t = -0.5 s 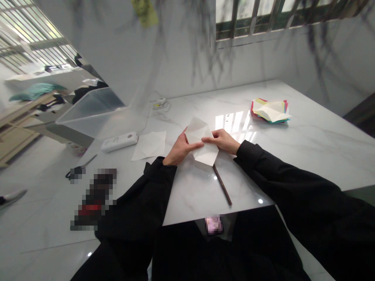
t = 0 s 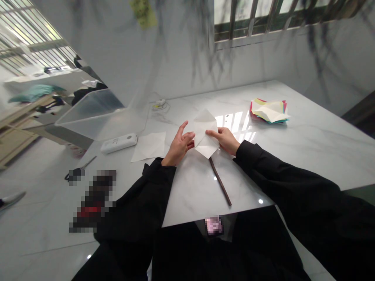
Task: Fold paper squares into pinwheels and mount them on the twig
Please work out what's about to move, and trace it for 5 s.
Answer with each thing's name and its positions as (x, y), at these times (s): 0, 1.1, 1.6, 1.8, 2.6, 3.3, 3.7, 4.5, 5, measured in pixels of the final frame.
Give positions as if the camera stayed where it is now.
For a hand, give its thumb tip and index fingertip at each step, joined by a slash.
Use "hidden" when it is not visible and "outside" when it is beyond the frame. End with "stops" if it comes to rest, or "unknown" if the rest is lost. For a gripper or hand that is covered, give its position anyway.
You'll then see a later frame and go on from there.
left hand: (196, 135)/(188, 121) (206, 141)/(192, 119) (205, 140)/(197, 125) (203, 139)/(196, 131) (203, 138)/(200, 132) (201, 137)/(199, 135) (201, 137)/(200, 136) (200, 135)/(199, 135) (203, 137)/(201, 135)
right hand: (205, 131)/(206, 134) (204, 134)/(204, 134) (205, 132)/(205, 134) (206, 130)/(206, 132) (203, 135)/(204, 137) (204, 135)/(206, 139) (203, 136)/(204, 139) (201, 140)/(202, 143) (202, 141)/(204, 144)

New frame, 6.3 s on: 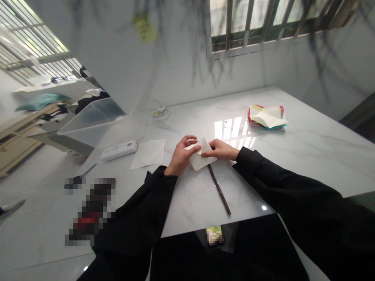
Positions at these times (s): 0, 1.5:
cream folded paper square: (202, 155) (198, 147)
right hand: (201, 156)/(207, 157) (201, 145)/(205, 148)

